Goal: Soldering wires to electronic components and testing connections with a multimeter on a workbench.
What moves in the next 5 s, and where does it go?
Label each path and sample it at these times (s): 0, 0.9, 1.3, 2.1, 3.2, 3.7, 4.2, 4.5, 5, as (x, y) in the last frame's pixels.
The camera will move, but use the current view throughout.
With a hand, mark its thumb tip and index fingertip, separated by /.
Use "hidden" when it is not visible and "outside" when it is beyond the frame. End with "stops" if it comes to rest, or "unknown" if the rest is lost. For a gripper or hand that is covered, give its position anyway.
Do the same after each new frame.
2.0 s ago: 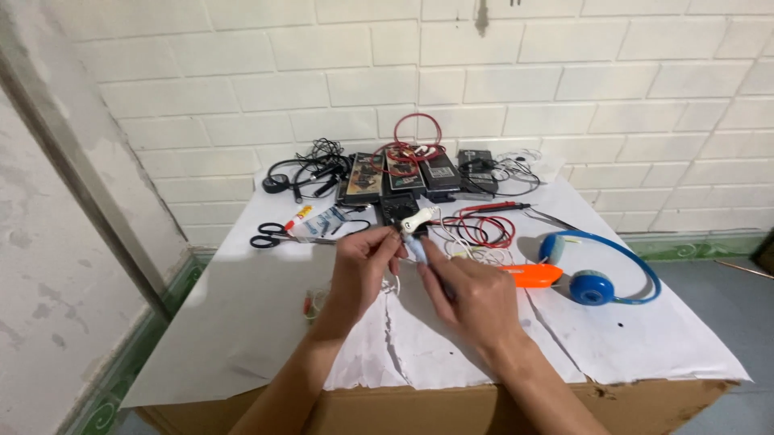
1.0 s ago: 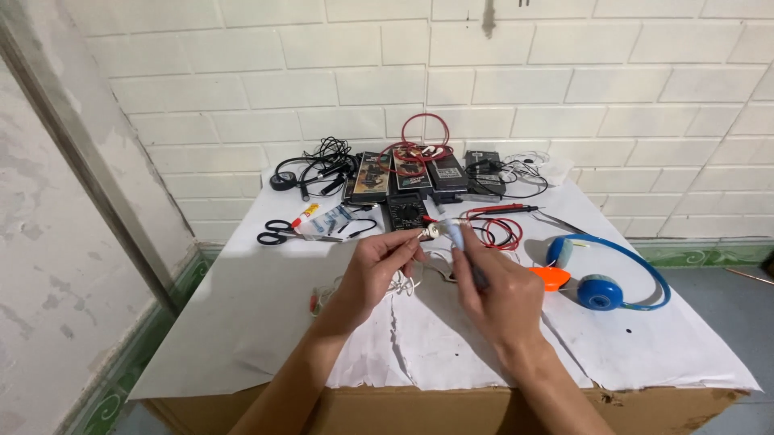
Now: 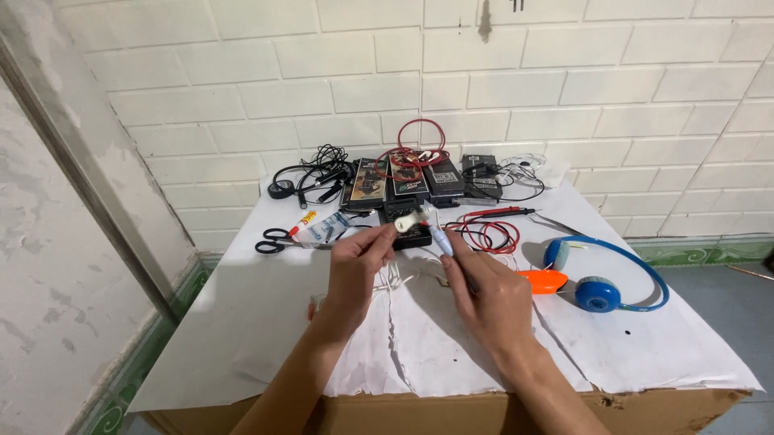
light blue toothbrush: (444, 243) (440, 249) (437, 254) (511, 258) (502, 369) (504, 374) (491, 380) (486, 375) (472, 339)
white wired earphones: (389, 266) (400, 269) (399, 271) (422, 275) (430, 283) (417, 300) (412, 305) (406, 302) (401, 297)
left hand: (393, 233)/(401, 232) (399, 236)/(411, 259) (402, 237)/(399, 265) (439, 280)/(438, 248) (434, 306)/(434, 302) (448, 355)/(444, 351) (423, 361)/(435, 351) (408, 349)/(412, 340) (407, 325)/(405, 317)
right hand: (445, 263)/(443, 239) (443, 262)/(441, 239) (442, 270)/(438, 252) (462, 269)/(478, 260) (499, 376)/(502, 358) (495, 374)/(496, 364) (479, 384)/(480, 371) (475, 376)/(477, 361) (463, 348)/(472, 337)

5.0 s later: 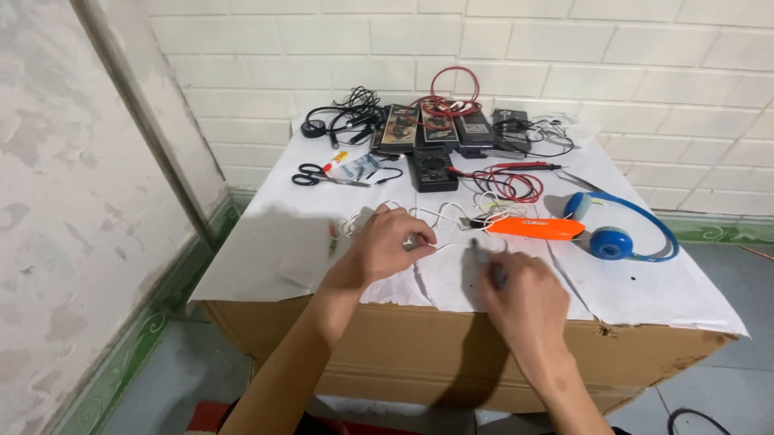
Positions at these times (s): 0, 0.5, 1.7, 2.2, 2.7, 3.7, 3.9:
light blue toothbrush: (491, 267) (496, 267) (511, 265) (508, 266) (524, 242) (492, 274) (489, 266)
white wired earphones: (429, 227) (431, 226) (390, 226) (405, 225) (424, 226) (447, 238) (448, 240)
left hand: (432, 252)/(431, 245) (430, 249)/(432, 239) (331, 242)/(333, 233) (350, 233)/(357, 223) (467, 256)/(464, 201) (444, 241)/(444, 240) (441, 253)/(446, 251)
right hand: (482, 273)/(490, 265) (482, 266)/(490, 263) (512, 273)/(518, 259) (503, 270)/(505, 257) (526, 256)/(536, 262) (489, 282)/(492, 263) (484, 278)/(486, 256)

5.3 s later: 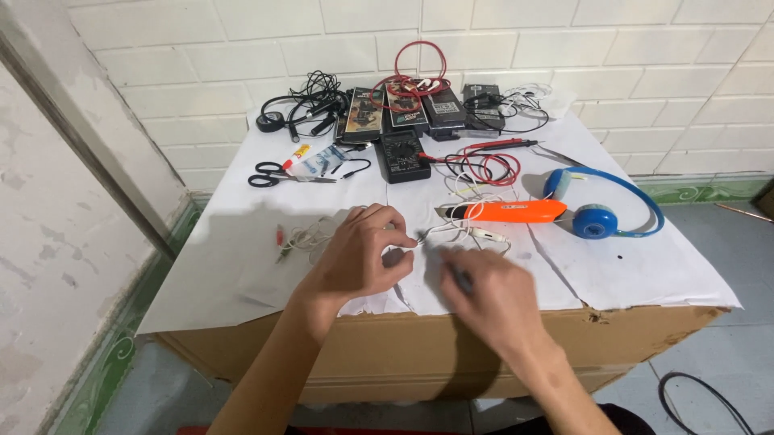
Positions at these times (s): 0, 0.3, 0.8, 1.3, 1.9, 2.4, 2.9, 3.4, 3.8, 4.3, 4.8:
light blue toothbrush: (451, 267) (445, 265) (448, 270) (422, 265) (426, 264) (411, 273) (423, 267) (426, 266) (418, 267) (394, 266) (392, 263)
white wired earphones: (417, 240) (409, 239) (409, 238) (398, 237) (397, 239) (404, 238) (407, 238) (404, 240) (402, 237) (386, 231) (377, 233)
left hand: (411, 252)/(408, 252) (397, 243)/(402, 241) (395, 256)/(404, 253) (387, 249)/(394, 235) (383, 244)/(392, 238) (358, 246)/(389, 249) (372, 253)/(391, 251) (372, 248)/(390, 254) (367, 245)/(391, 253) (368, 248)/(373, 240) (357, 246)/(359, 248)
right hand: (438, 275)/(443, 265) (446, 276)/(446, 260) (446, 276)/(445, 263) (421, 274)/(421, 258) (423, 265)/(426, 259) (412, 280)/(422, 280) (423, 270)/(427, 270) (420, 272)/(425, 262) (418, 268)/(421, 266) (391, 270)/(395, 260) (389, 271)/(394, 261)

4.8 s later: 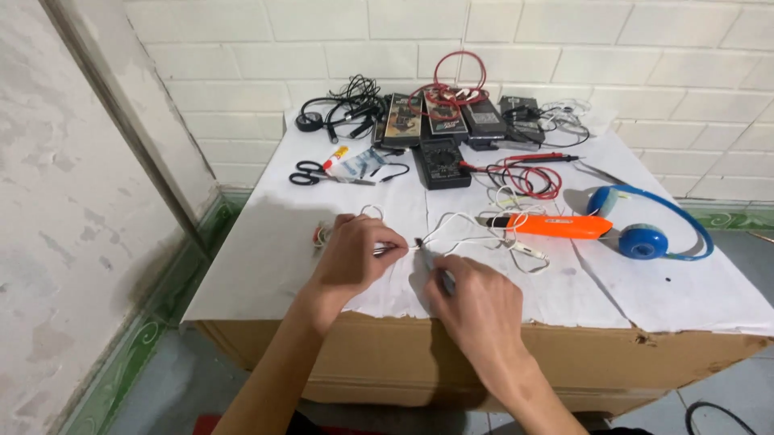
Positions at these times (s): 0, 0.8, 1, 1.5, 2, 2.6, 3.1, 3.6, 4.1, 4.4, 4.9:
light blue toothbrush: (438, 271) (430, 277) (435, 275) (418, 275) (414, 274) (368, 286) (357, 278) (394, 273) (349, 280) (349, 278) (331, 272)
white wired earphones: (423, 239) (424, 243) (427, 244) (422, 241) (412, 247) (407, 247) (407, 242) (415, 239) (399, 241) (398, 244) (380, 244)
left hand: (402, 250)/(405, 253) (378, 261)/(404, 242) (379, 251)/(388, 242) (375, 251)/(378, 229) (343, 261)/(356, 247) (345, 255)/(337, 259) (342, 255)/(338, 260) (342, 256)/(343, 258) (314, 264)/(328, 259) (319, 265)/(326, 258) (293, 264)/(301, 252)
right hand: (436, 278)/(439, 269) (424, 285)/(432, 282) (429, 285)/(436, 277) (415, 284)/(426, 285) (420, 284)/(424, 290) (367, 289)/(383, 292) (362, 279)/(377, 292) (386, 276)/(402, 287) (341, 276)/(359, 291) (349, 290)/(367, 293) (326, 281)/(343, 276)

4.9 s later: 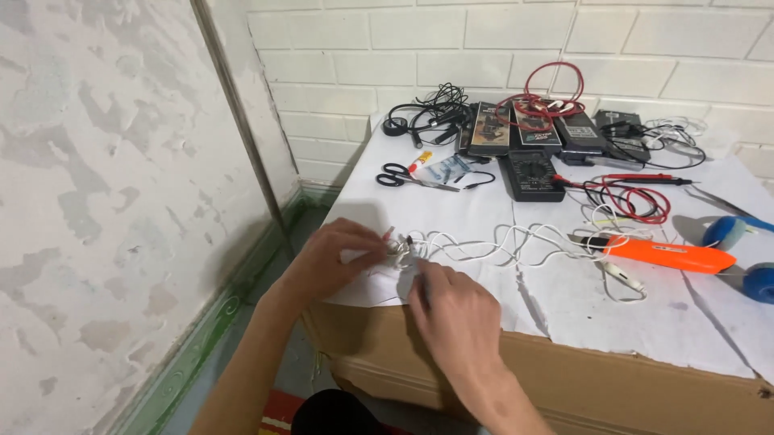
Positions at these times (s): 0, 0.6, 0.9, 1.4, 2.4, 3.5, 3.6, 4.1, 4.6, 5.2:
light blue toothbrush: (420, 271) (474, 273) (433, 268) (452, 283) (502, 273) (512, 296) (527, 307) (503, 304) (509, 299) (512, 302)
white wired earphones: (472, 249) (511, 243) (485, 244) (480, 244) (504, 246) (499, 254) stops
left hand: (385, 258)/(392, 248) (398, 256)/(398, 251) (390, 255)/(395, 243) (408, 266)/(412, 263) (410, 268)/(412, 266) (441, 270)/(425, 266) (440, 269)/(425, 265) (438, 271)/(431, 262) (433, 265)/(433, 262) (434, 266)/(436, 260)
right hand: (416, 279)/(431, 276) (470, 261)/(481, 282) (442, 277)/(450, 271) (454, 282)/(468, 290) (499, 287)/(499, 272) (514, 296)/(504, 283) (527, 299)/(514, 289) (502, 312)/(495, 286) (508, 305)/(506, 281) (510, 307)/(507, 283)

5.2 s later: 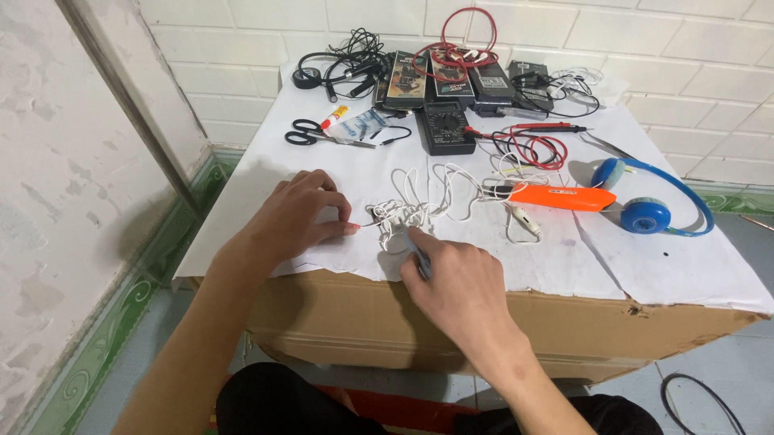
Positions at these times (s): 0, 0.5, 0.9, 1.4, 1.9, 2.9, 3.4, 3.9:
light blue toothbrush: (420, 255) (421, 254) (421, 257) (432, 254) (411, 246) (428, 240) (421, 242) (439, 250)
left hand: (346, 227)/(348, 221) (347, 226)/(349, 219) (349, 224)/(348, 219) (351, 226)/(347, 221) (357, 231)/(343, 230) (364, 220)/(363, 218) (350, 227)/(342, 230) (363, 240)/(376, 235)
right hand: (416, 260)/(416, 237) (416, 260)/(418, 237) (417, 261)/(419, 238) (425, 261)/(423, 239) (410, 248)/(402, 219) (438, 257)/(436, 234) (438, 257)/(430, 236) (455, 261)/(444, 244)

